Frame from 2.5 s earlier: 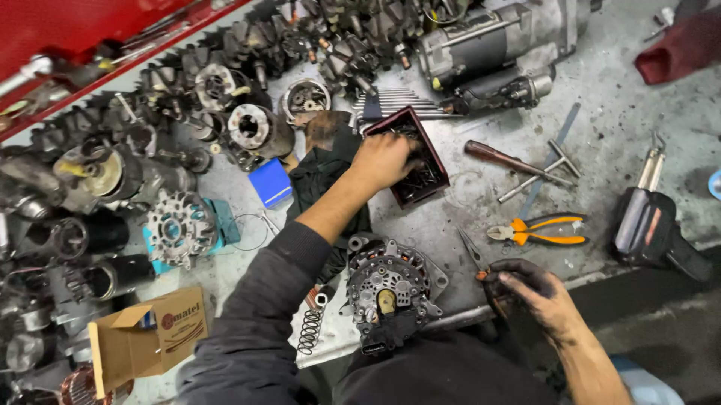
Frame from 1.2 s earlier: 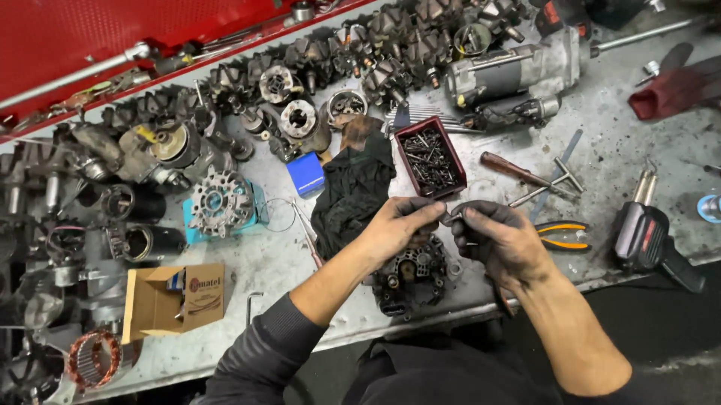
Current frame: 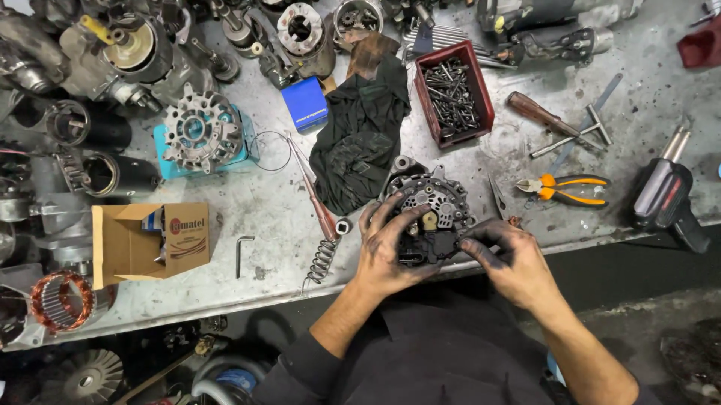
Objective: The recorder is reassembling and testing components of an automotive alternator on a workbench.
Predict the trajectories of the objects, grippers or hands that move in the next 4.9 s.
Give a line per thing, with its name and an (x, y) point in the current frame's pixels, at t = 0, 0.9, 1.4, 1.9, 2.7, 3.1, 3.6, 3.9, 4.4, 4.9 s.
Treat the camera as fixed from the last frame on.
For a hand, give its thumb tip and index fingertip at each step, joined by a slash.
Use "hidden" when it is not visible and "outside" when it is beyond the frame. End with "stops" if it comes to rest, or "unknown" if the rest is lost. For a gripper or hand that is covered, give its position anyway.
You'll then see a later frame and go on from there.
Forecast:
large brown-handled screwdriver: (552, 121) (552, 121) (549, 110) (549, 201) (506, 222) (508, 224) (516, 225) (493, 221) (495, 229) (506, 233)
left hand: (435, 266)/(422, 211) (436, 262)/(386, 189) (439, 262)/(390, 190) (436, 257)/(391, 189) (433, 258)/(395, 191) (434, 259)/(396, 191) (436, 257)/(397, 190) (434, 257)/(397, 192) stops
right hand: (464, 247)/(471, 240) (486, 218)/(490, 209) (552, 123)/(549, 103) (528, 222)/(535, 191) (469, 248)/(469, 228) (465, 244)/(468, 234) (460, 240)/(470, 226) (459, 244)/(471, 228) (462, 245)/(465, 226) (466, 249)/(472, 237)

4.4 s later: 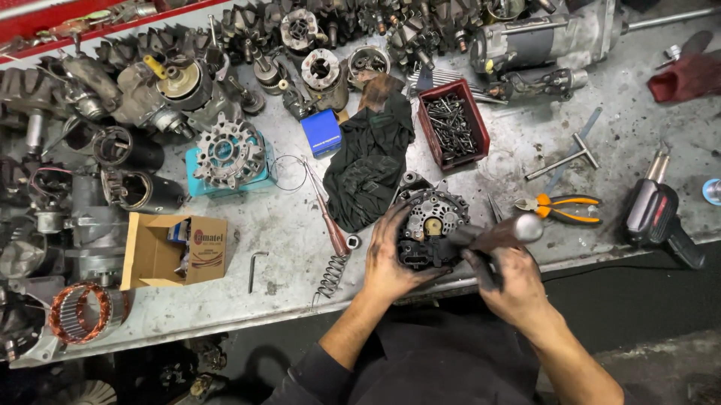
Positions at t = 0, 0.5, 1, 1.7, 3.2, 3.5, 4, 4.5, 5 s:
alternator with black regulator: (433, 227) (432, 228) (432, 229) (433, 227) (418, 226) stops
large brown-handled screwdriver: (497, 237) (508, 242) (495, 251) (496, 252) (604, 213) (603, 208) (607, 203) (577, 183) (540, 153)
left hand: (443, 268)/(407, 205) (443, 271)/(408, 207) (443, 272)/(410, 209) (441, 268)/(410, 207) (423, 148)/(414, 126) (428, 98)/(423, 99) (428, 101)/(424, 102) (442, 80)/(437, 59) (365, 164)/(373, 164)
right hand: (467, 254)/(469, 235) (471, 259)/(476, 247) (469, 261)/(478, 248) (470, 266)/(470, 253) (550, 245)/(556, 241) (577, 250)/(577, 239) (585, 245)/(588, 235) (566, 214)/(580, 205) (545, 200)/(560, 171)

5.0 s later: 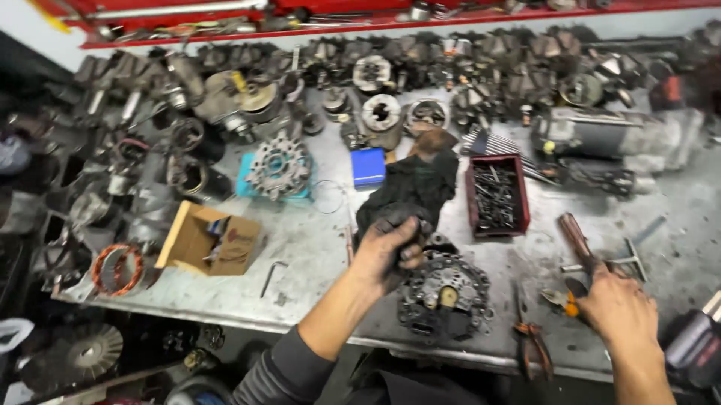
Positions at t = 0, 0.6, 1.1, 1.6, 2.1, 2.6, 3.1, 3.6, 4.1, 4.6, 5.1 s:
alternator with black regulator: (444, 296) (438, 303) (434, 302) (430, 309) (435, 306) (428, 304) (428, 298) (427, 289) (423, 268) (425, 273) (444, 280)
large brown-handled screwdriver: (585, 252) (581, 265) (581, 265) (581, 265) (581, 265) (581, 265) (581, 265) (581, 265) (581, 265) (581, 265) (607, 240)
left hand: (413, 221)/(420, 223) (412, 329)/(404, 275) (417, 348)/(406, 285) (417, 349)/(407, 289) (417, 350)/(404, 287) (414, 351)/(399, 288) (415, 343)/(398, 279) (404, 304)/(408, 272) (406, 283)/(415, 261) (407, 263)/(416, 253) (424, 329)/(417, 284)
right hand: (578, 299)/(601, 275) (423, 320)/(418, 298) (443, 325)/(417, 313) (435, 315)/(430, 309) (422, 312)/(401, 293) (420, 310)/(402, 300) (425, 297)/(425, 294) (433, 314)/(425, 299) (426, 291)/(428, 288) (420, 302)/(416, 290) (619, 265)/(625, 247)

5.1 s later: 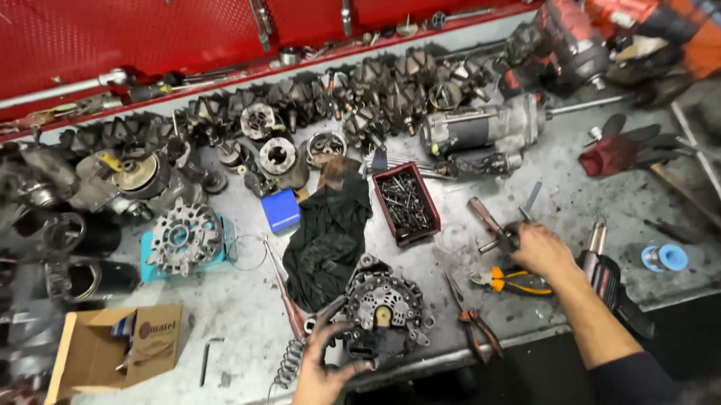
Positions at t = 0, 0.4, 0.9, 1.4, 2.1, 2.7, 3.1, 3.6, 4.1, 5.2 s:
alternator with black regulator: (381, 312) (386, 333) (371, 342) (364, 353) (368, 350) (368, 360) (367, 354) (343, 366) (349, 370) (350, 385)
large brown-handled screwdriver: (497, 230) (522, 255) (422, 318) (394, 335) (396, 364) (376, 391) (369, 387) (366, 358) (363, 353) (341, 360)
left hand: (372, 368)/(353, 326) (372, 388)/(356, 347) (367, 396)/(355, 350) outside/(353, 358) (361, 404)/(347, 351) outside/(345, 335) outside/(342, 331) outside/(345, 352) (367, 394)/(361, 342) (366, 386)/(351, 334)
right hand: (512, 248)/(511, 231) (526, 271)/(532, 260) (391, 349)/(395, 327) (367, 365)/(376, 341) (349, 382)/(360, 345) (420, 382)/(381, 357) outside/(370, 388) (376, 373)/(391, 337) (397, 371)/(387, 336) (376, 374)/(365, 331)

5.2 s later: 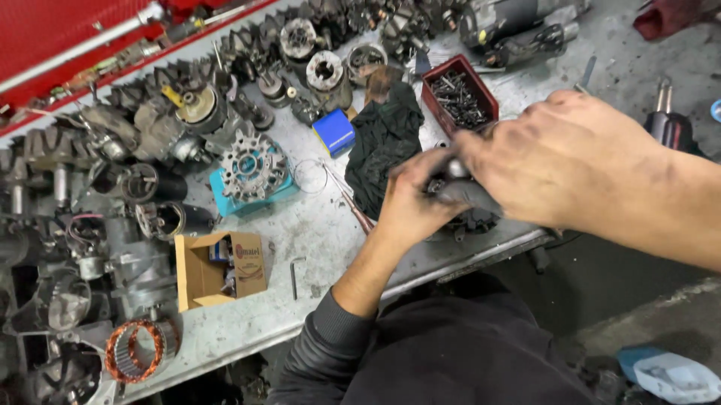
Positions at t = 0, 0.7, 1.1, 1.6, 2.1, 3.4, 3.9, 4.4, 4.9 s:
large brown-handled screwdriver: (454, 171) (459, 185) (459, 171) (456, 166) (464, 167) (475, 174) (473, 182) (476, 181) (476, 171)
left hand: (475, 201)/(457, 150) (480, 208)/(481, 157) (473, 199)/(456, 149) (468, 195)/(457, 153) (480, 199)/(461, 150) (480, 210)/(461, 152) (476, 208)/(465, 158) (477, 205)/(459, 169) (482, 204)/(465, 167)
right hand: (503, 164)/(482, 131) (512, 179)/(470, 145) (517, 158)/(494, 124) (512, 159)/(494, 128) (508, 160)/(502, 132) (509, 175)/(521, 147) (526, 184)/(488, 152) (503, 185)/(504, 145) (526, 170)/(508, 139)

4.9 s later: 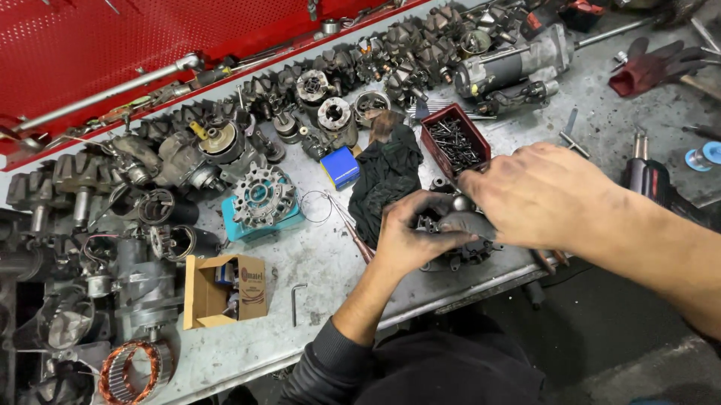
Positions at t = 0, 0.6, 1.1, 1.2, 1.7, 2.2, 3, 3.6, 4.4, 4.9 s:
large brown-handled screwdriver: (460, 206) (441, 215) (464, 205) (458, 206) (447, 217) (454, 202) (455, 206) (452, 222) (490, 239) (476, 239)
left hand: (468, 236)/(451, 203) (464, 241)/(451, 210) (468, 244)/(455, 196) (464, 236)/(453, 197) (457, 243)/(450, 195) (459, 232)/(446, 196) (458, 238)/(457, 201) (427, 271)/(427, 206) (454, 281)/(480, 240) (455, 276)/(481, 237)
right hand: (500, 203)/(484, 178) (503, 215)/(484, 186) (494, 208)/(465, 172) (495, 205)/(490, 181) (483, 204)/(459, 185) (487, 191)/(488, 182) (485, 201)/(492, 187) (481, 215)/(478, 204) (533, 224)/(512, 217) (523, 230)/(512, 219)

